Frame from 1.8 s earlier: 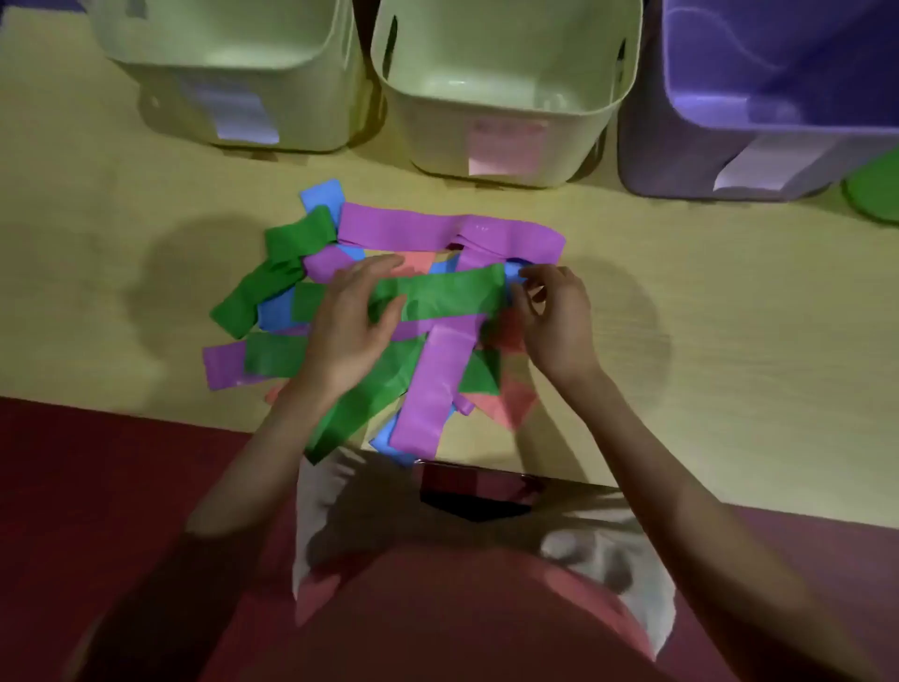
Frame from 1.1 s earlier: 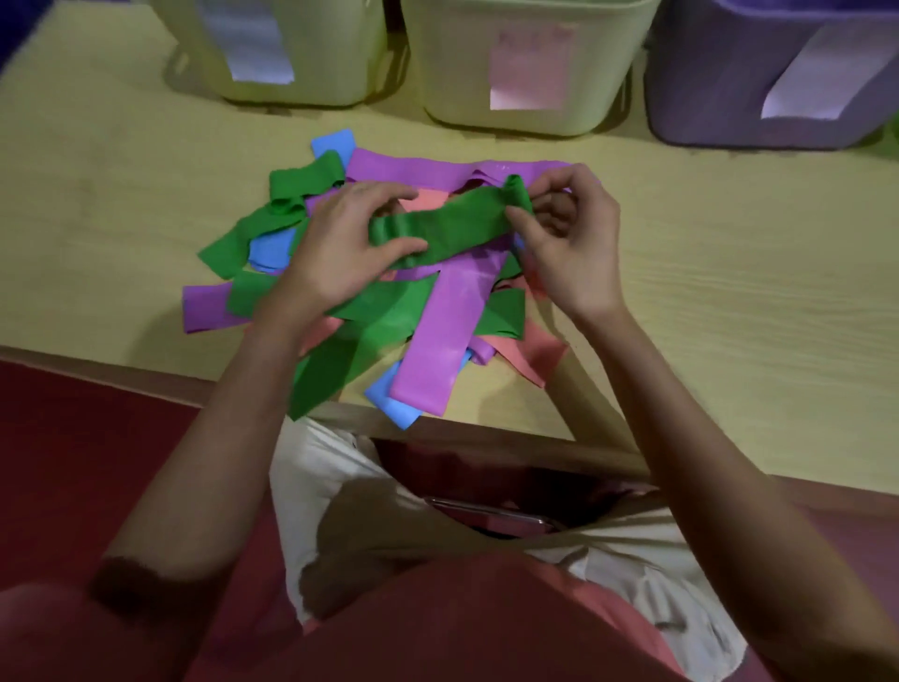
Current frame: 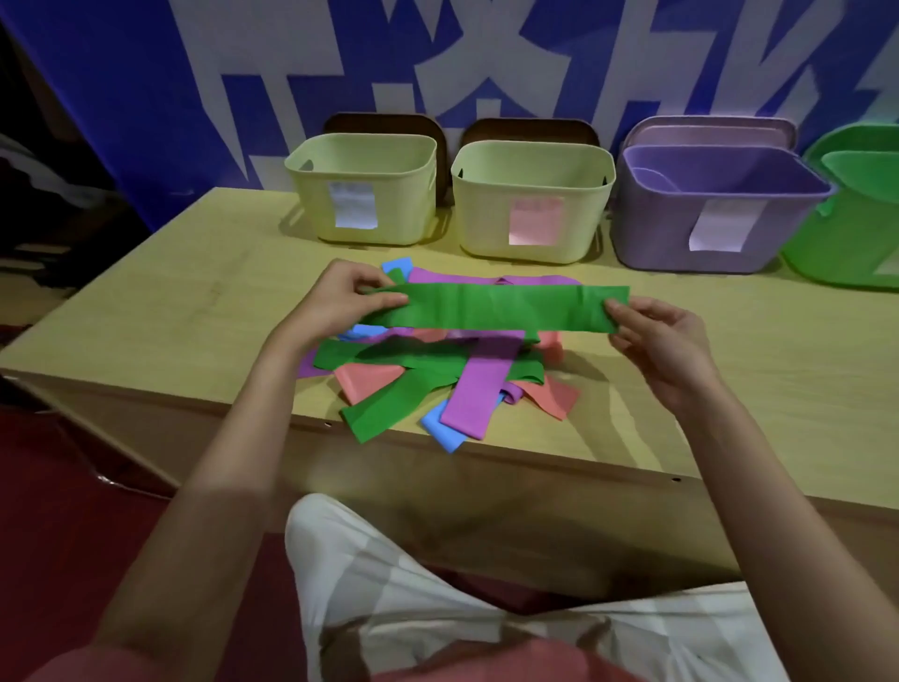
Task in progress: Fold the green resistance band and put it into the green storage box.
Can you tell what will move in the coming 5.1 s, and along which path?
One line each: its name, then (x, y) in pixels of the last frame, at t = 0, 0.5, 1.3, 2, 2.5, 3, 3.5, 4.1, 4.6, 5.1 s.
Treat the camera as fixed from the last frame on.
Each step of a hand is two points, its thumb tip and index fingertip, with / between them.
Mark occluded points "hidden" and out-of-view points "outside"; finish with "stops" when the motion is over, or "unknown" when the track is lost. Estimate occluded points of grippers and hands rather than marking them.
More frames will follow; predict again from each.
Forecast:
green resistance band: (494, 307) (538, 305) (642, 311) (646, 345) (648, 354) (641, 361) (642, 360) (643, 365) stops
left hand: (403, 301)/(398, 300) (400, 293)/(408, 286) (592, 246)/(626, 240) (636, 293)/(647, 289) (625, 432)/(628, 420) (621, 429)/(624, 424) (621, 431)/(619, 421) (620, 433)/(609, 429) (624, 437)/(608, 426) (626, 456)/(611, 414)
right hand: (603, 306)/(617, 306) (653, 304)/(668, 309) (686, 387)/(701, 381) (647, 409)/(647, 402) (631, 432)/(633, 420) (642, 448)/(652, 434) (645, 440)/(649, 435) (651, 444)/(653, 439) (653, 447)/(658, 452) (658, 458)/(659, 439)

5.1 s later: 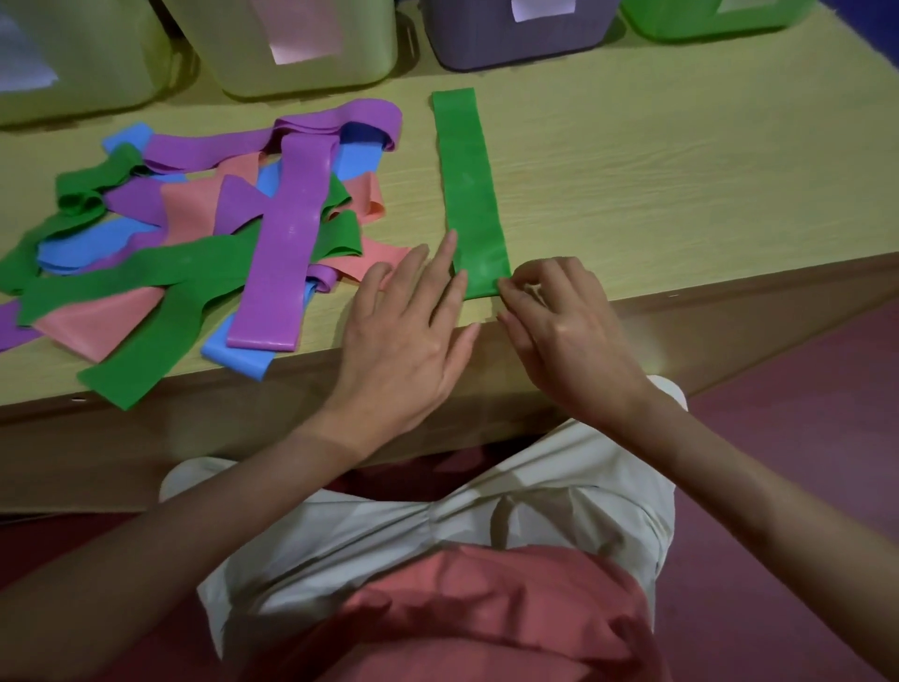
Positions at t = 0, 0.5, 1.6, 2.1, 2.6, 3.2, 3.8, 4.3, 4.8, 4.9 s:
green resistance band: (471, 194) (468, 191) (468, 188) (466, 182) (465, 176) (466, 173) (466, 171) (463, 166) stops
left hand: (471, 312)/(451, 266) (469, 306)/(456, 246) (465, 283)/(460, 277) (463, 276)/(457, 251) (473, 270)/(455, 227) (484, 266)/(453, 220) (459, 272)/(452, 261) (459, 261)/(452, 230) (457, 267)/(451, 216) (457, 265)/(447, 224)
right hand: (510, 302)/(511, 279) (505, 300)/(505, 259) (527, 305)/(506, 266) (501, 283)/(492, 244) (501, 269)/(490, 221) (504, 254)/(504, 233) (500, 232)/(499, 230) (498, 228)/(503, 232) (489, 221)/(498, 225) (489, 219)/(496, 223)

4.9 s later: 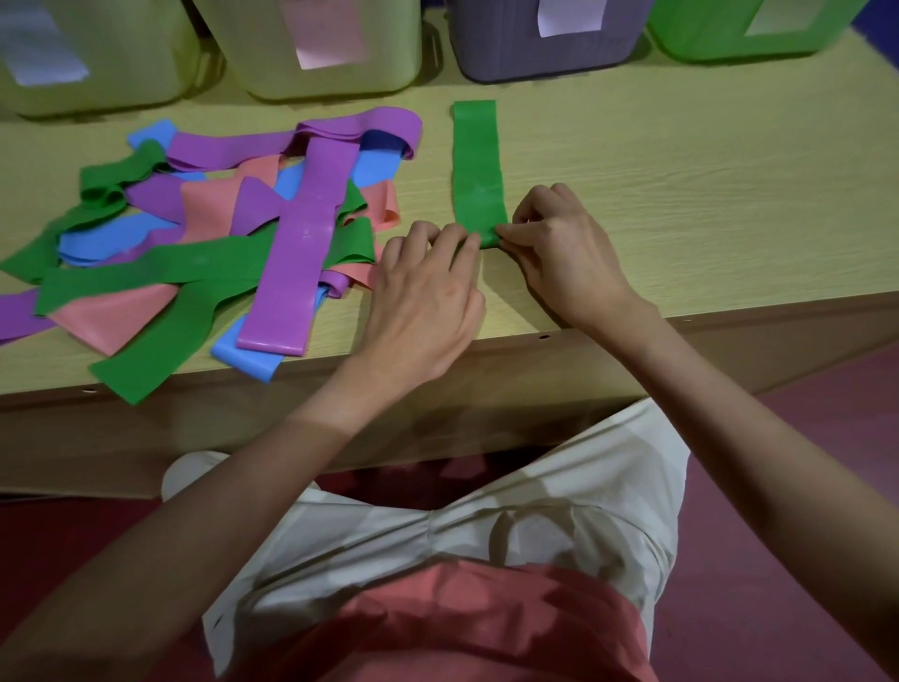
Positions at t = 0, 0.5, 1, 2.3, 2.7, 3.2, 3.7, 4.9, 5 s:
green resistance band: (478, 174) (477, 173) (479, 166) (497, 202) (499, 199) (497, 194) (497, 188) (499, 178) (500, 176)
left hand: (469, 278)/(461, 236) (468, 262)/(452, 230) (471, 238)/(452, 219) (474, 256)/(472, 237) (475, 254)/(473, 244) (479, 235)/(476, 210) (481, 220)/(478, 211) (487, 202)/(481, 181) (490, 204)/(479, 196)
right hand: (504, 234)/(510, 237) (504, 235)/(506, 218) (501, 221)/(501, 205) (521, 256)/(522, 246) (522, 244)/(521, 242) (512, 240)/(513, 231) (518, 223)/(521, 221) (517, 210)/(520, 201) (518, 208)/(522, 205)

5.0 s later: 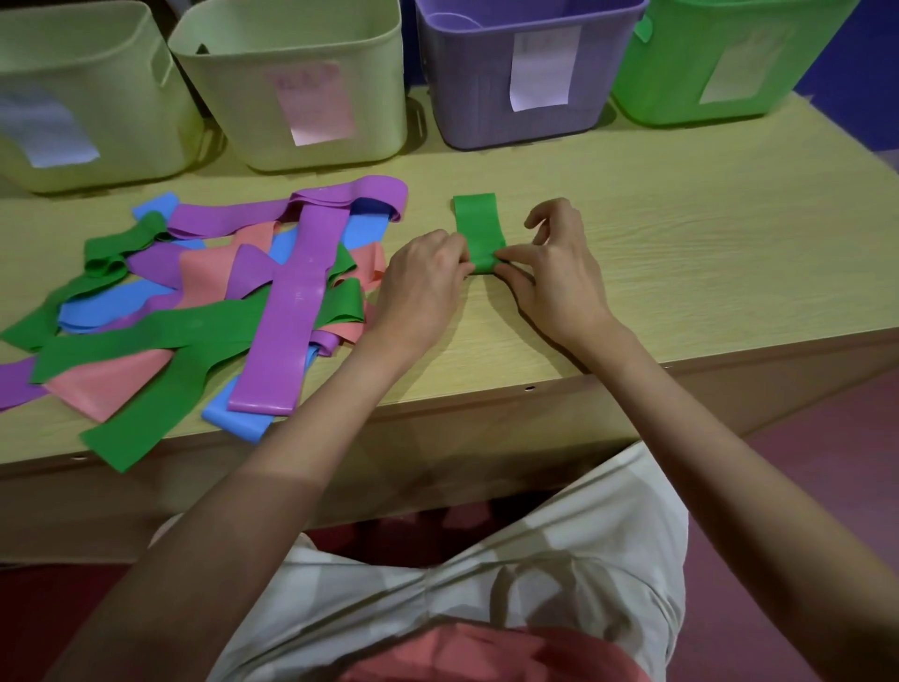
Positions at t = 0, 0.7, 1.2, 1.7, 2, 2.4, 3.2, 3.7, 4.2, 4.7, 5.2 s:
green resistance band: (480, 236) (479, 230) (481, 224) (492, 241) (500, 211) (493, 210) (476, 215) (472, 211) (463, 212) (478, 213) (509, 167)
left hand: (472, 262)/(462, 254) (467, 246)/(459, 226) (460, 237)/(457, 224) (474, 228)/(472, 217) (468, 164)/(468, 185) (460, 151)/(460, 182) (452, 165)/(450, 181) (440, 154)/(433, 207) (435, 154)/(422, 224) (457, 189)/(463, 197) (494, 187)/(486, 168)
right hand: (499, 264)/(504, 261) (496, 257)/(503, 238) (495, 246)/(498, 225) (508, 231)/(502, 223) (509, 169)/(508, 160) (499, 162)/(495, 162) (489, 192)/(487, 175) (483, 190)/(483, 182) (477, 189)/(471, 188) (494, 202)/(488, 197) (520, 168)/(530, 154)

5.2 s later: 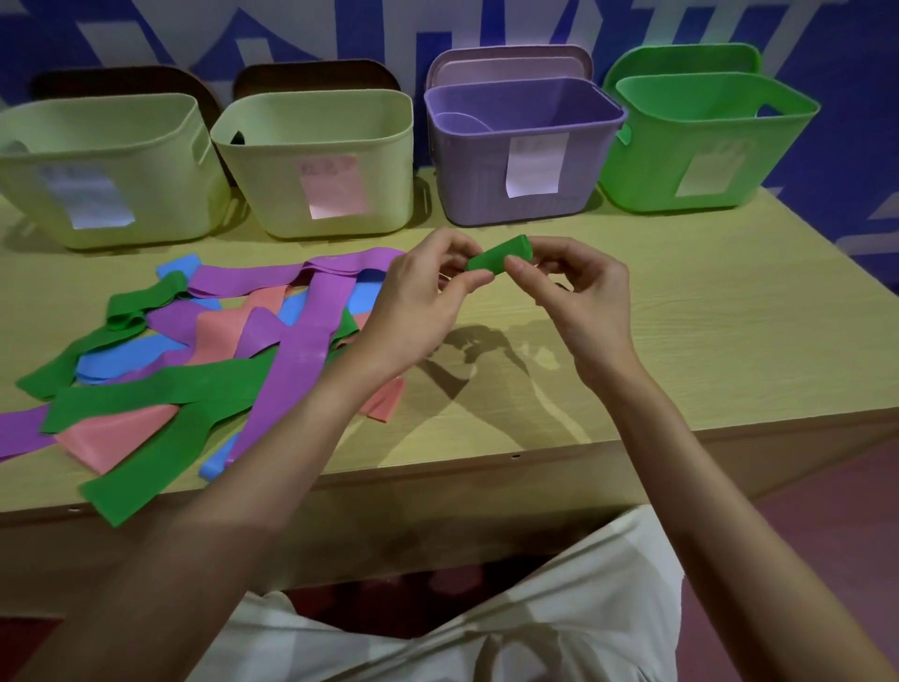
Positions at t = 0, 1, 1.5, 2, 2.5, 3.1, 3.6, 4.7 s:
green resistance band: (499, 256) (698, 61) (694, 125) (705, 167) (697, 175) (695, 110) hidden hidden
purple resistance band: (298, 361) (298, 361) (298, 361) (298, 361) (298, 361) (298, 361) (298, 361) (328, 344)
left hand: (485, 272)/(479, 255) (639, 102)/(641, 98) (650, 94)/(635, 67) (654, 115)/(625, 93) (654, 113)/(620, 95) (599, 40)/(588, 20) (347, 183)/(337, 151) (104, 398)/(81, 388)
right hand: (508, 260)/(517, 247) (710, 52)/(716, 54) (687, 107)/(710, 108) (699, 148)/(713, 138) (704, 151)/(707, 144) (684, 32)/(681, 49) (493, 117)/(505, 114) (274, 458)/(278, 441)

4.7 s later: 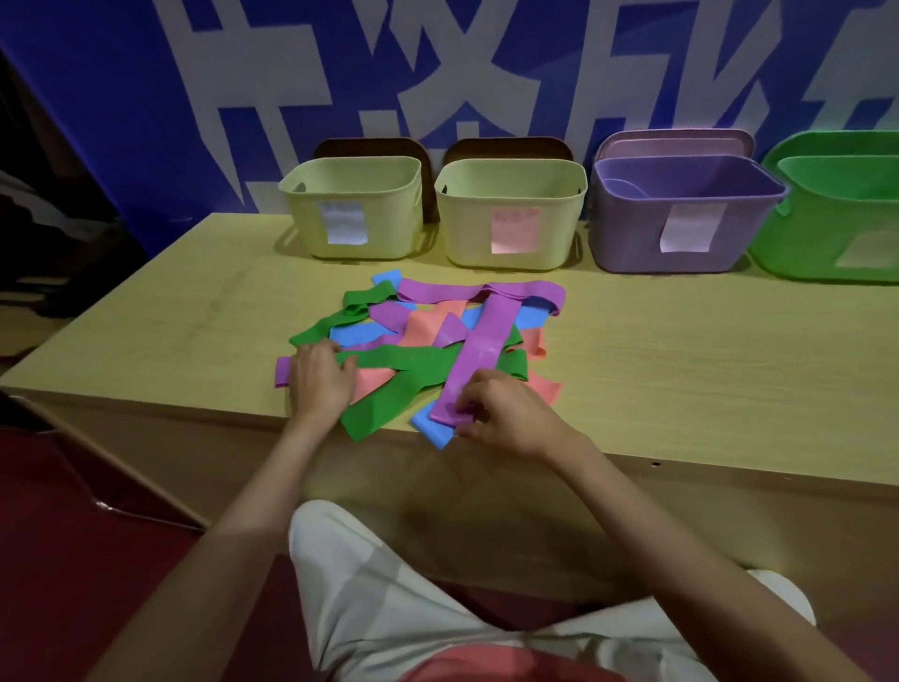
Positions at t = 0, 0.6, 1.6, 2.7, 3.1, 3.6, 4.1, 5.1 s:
green resistance band: (417, 360) (425, 359) (482, 274) (601, 301) (626, 304) (623, 338) (627, 362) (618, 365)
purple resistance band: (478, 354) (507, 319) (505, 333) stops
left hand: (348, 358)/(333, 349) (324, 360)/(300, 349) (407, 177)/(411, 170) (504, 272)/(506, 257) (551, 251)/(549, 246) (606, 268)/(615, 275) (627, 333)/(633, 329) (656, 449)/(645, 436)
right hand: (459, 422)/(461, 411) (533, 304)/(525, 308) (526, 323)/(520, 326) (722, 314)/(732, 307) (750, 320)/(755, 306) (707, 398)/(696, 388) (695, 437)/(672, 400) (670, 451)/(671, 444)

